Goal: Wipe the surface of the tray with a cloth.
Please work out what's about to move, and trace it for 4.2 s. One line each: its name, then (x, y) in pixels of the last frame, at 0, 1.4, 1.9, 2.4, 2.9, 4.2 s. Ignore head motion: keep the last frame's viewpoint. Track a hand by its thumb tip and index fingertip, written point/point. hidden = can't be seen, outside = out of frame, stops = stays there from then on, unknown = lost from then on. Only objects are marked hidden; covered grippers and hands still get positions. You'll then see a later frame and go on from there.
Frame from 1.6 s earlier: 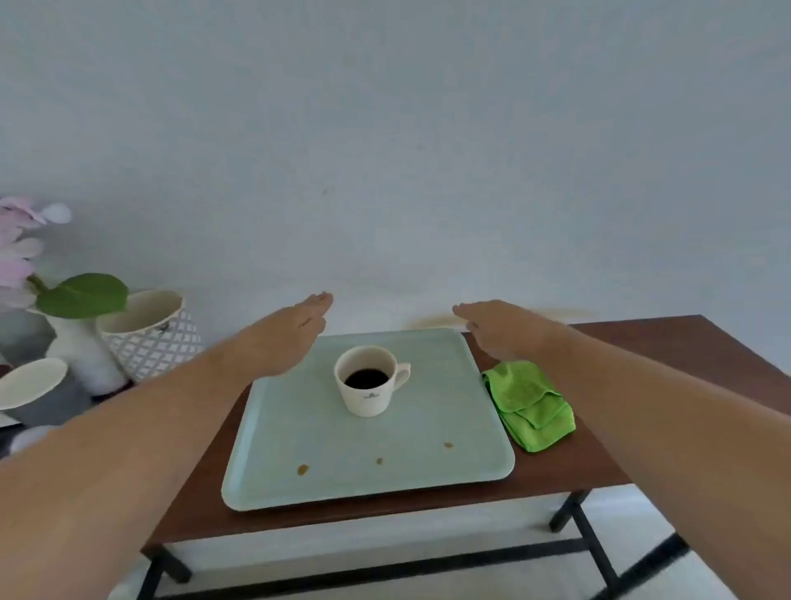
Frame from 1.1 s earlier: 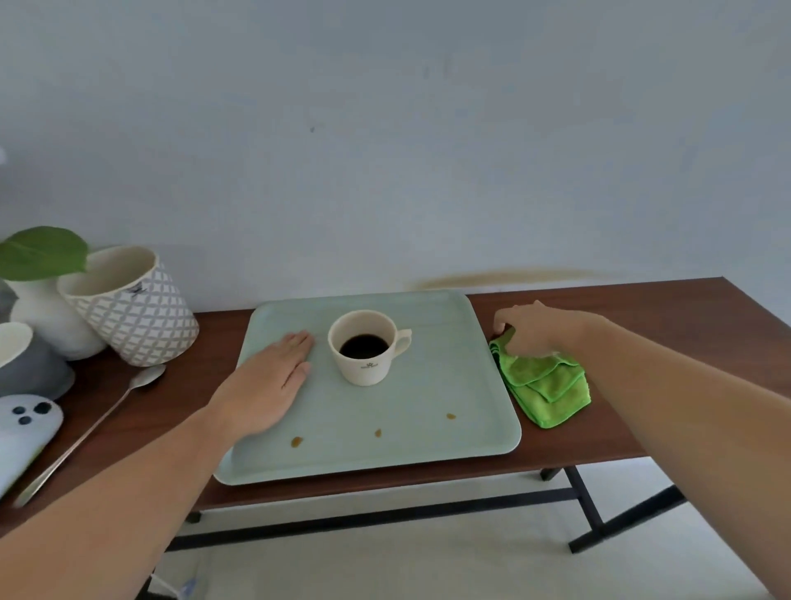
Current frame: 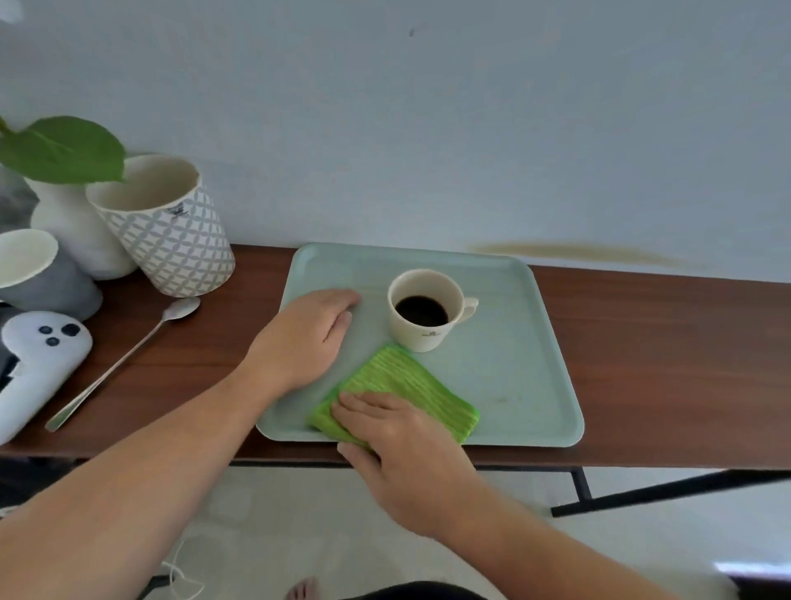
green cloth: (398, 396) (445, 386) (518, 371) (496, 307) (506, 321) (466, 369)
left hand: (348, 311)/(359, 297) (365, 324)/(372, 286) (365, 323)/(371, 284) (361, 322)/(371, 285) stops
right hand: (343, 443)/(331, 405) (398, 419)/(375, 372) (482, 400)/(483, 349) (454, 329)/(456, 299) (477, 346)/(476, 300) (435, 410)/(424, 356)

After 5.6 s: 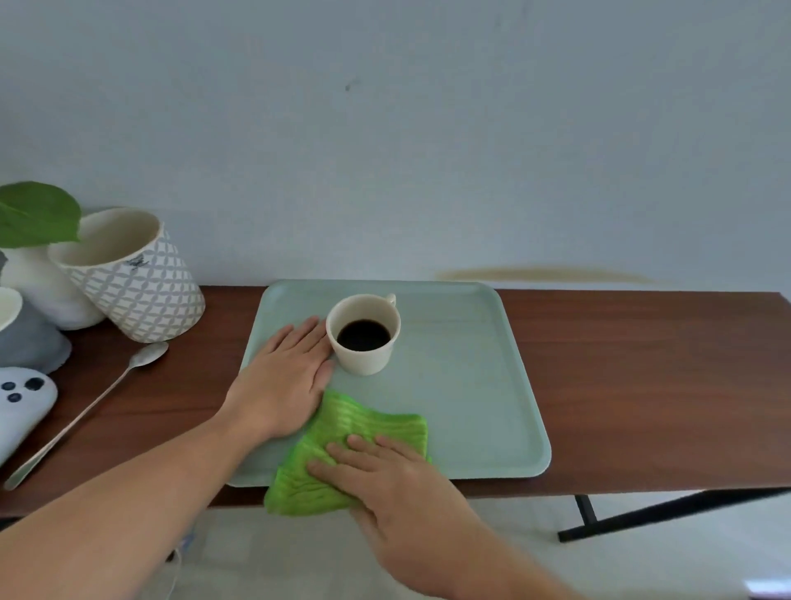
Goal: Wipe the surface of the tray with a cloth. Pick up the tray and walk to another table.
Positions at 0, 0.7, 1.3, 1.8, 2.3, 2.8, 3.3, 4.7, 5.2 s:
green cloth: (346, 453) (473, 369) (555, 340) (588, 345) stops
pale green tray: (388, 384) (388, 384) (388, 384) (388, 384) (388, 384) (388, 384) (381, 384) (691, 560) outside
cream coffee cup: (363, 334) (363, 334) (363, 334) (363, 334) (363, 334) (363, 334) (363, 334) (763, 509) outside
left hand: (327, 359)/(338, 329) (329, 358)/(338, 326) (329, 357)/(336, 325) (329, 356)/(336, 324) (312, 321)/(321, 301) (278, 389)/(258, 354) (238, 371)/(232, 385) (551, 469)/(517, 456) outside
right hand: (353, 497)/(312, 452) (464, 407)/(440, 357) (576, 337)/(579, 327) (504, 332)/(537, 302) (404, 259)/(377, 281) (491, 401)/(520, 379) (491, 386)/(531, 401) outside unknown

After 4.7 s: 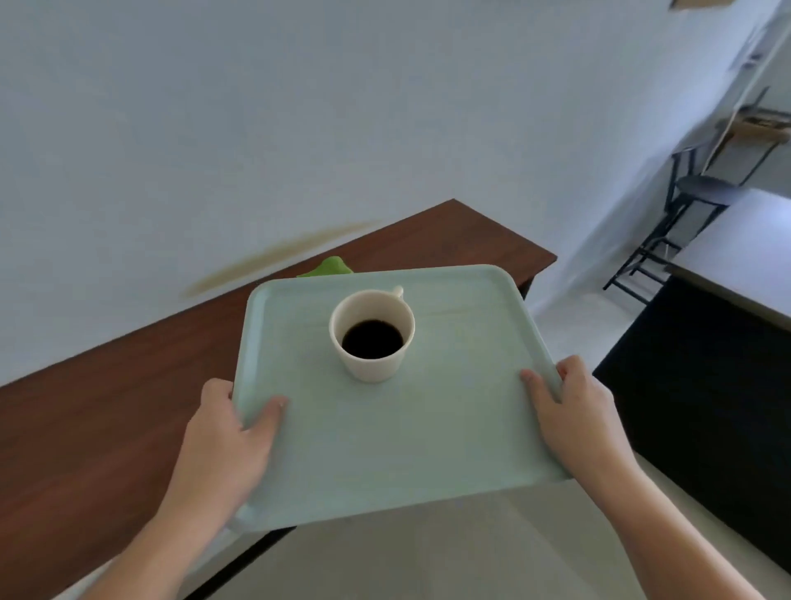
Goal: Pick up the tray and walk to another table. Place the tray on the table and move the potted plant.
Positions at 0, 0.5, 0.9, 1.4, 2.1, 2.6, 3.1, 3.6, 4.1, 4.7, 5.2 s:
pale green tray: (393, 393) (680, 405) outside outside outside outside outside outside outside outside outside
cream coffee cup: (372, 335) (669, 342) outside outside outside outside stops
left hand: (279, 395)/(250, 401) (553, 368)/(526, 362) (698, 358)/(671, 348) (761, 310)/(739, 302) (754, 252)/(756, 249) (748, 238)/(750, 239) (749, 239)/(747, 237) (746, 240)/(742, 232) (746, 241)/(738, 232) outside outside
right hand: (527, 367)/(548, 381) outside outside outside outside outside outside outside outside outside outside

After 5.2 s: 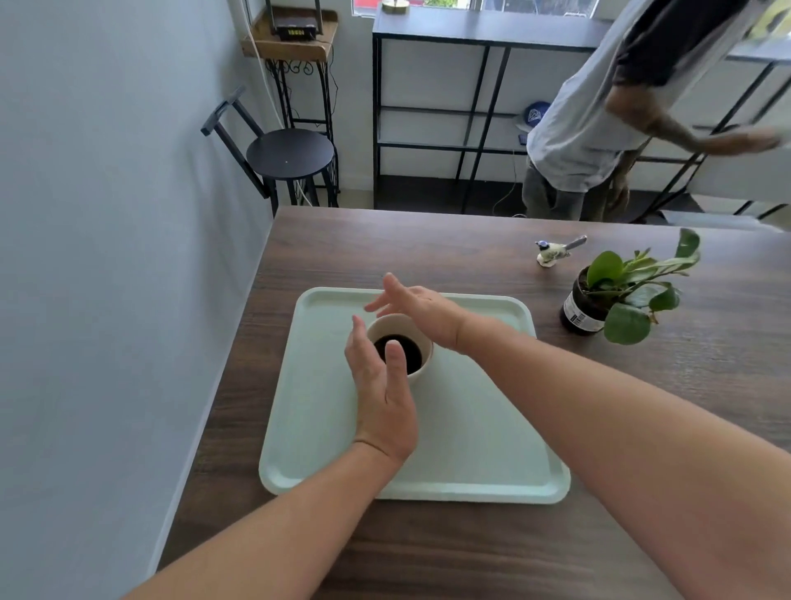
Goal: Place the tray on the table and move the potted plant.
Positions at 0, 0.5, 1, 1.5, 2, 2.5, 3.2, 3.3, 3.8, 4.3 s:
cream coffee cup: (400, 348) (412, 359) (417, 372) stops
small potted plant: (608, 297) (608, 297) (608, 297) (608, 297) (612, 291) (596, 290) (589, 291) (592, 290) (473, 228) (378, 225)
small bird figurine: (552, 252) (552, 252) (552, 252) (552, 252) (552, 252) (552, 252) (555, 251) (538, 241) (329, 223) (316, 241)
left hand: (393, 340)/(358, 312) (371, 317)/(406, 320) (359, 360)/(342, 325) (371, 432)/(343, 369) (371, 423)/(345, 362) (468, 258)/(469, 243) (553, 258)/(556, 248) (536, 252)/(536, 241) (333, 231)/(333, 211) (322, 250)/(314, 219)
right hand: (383, 271)/(366, 311) (465, 298)/(409, 331) (490, 353)/(488, 331) (511, 419)/(541, 375) (567, 314)/(627, 295) (554, 298)/(590, 285) (546, 304)/(576, 292) (544, 304)/(574, 290) (433, 252)/(445, 231) (356, 262)/(364, 228)

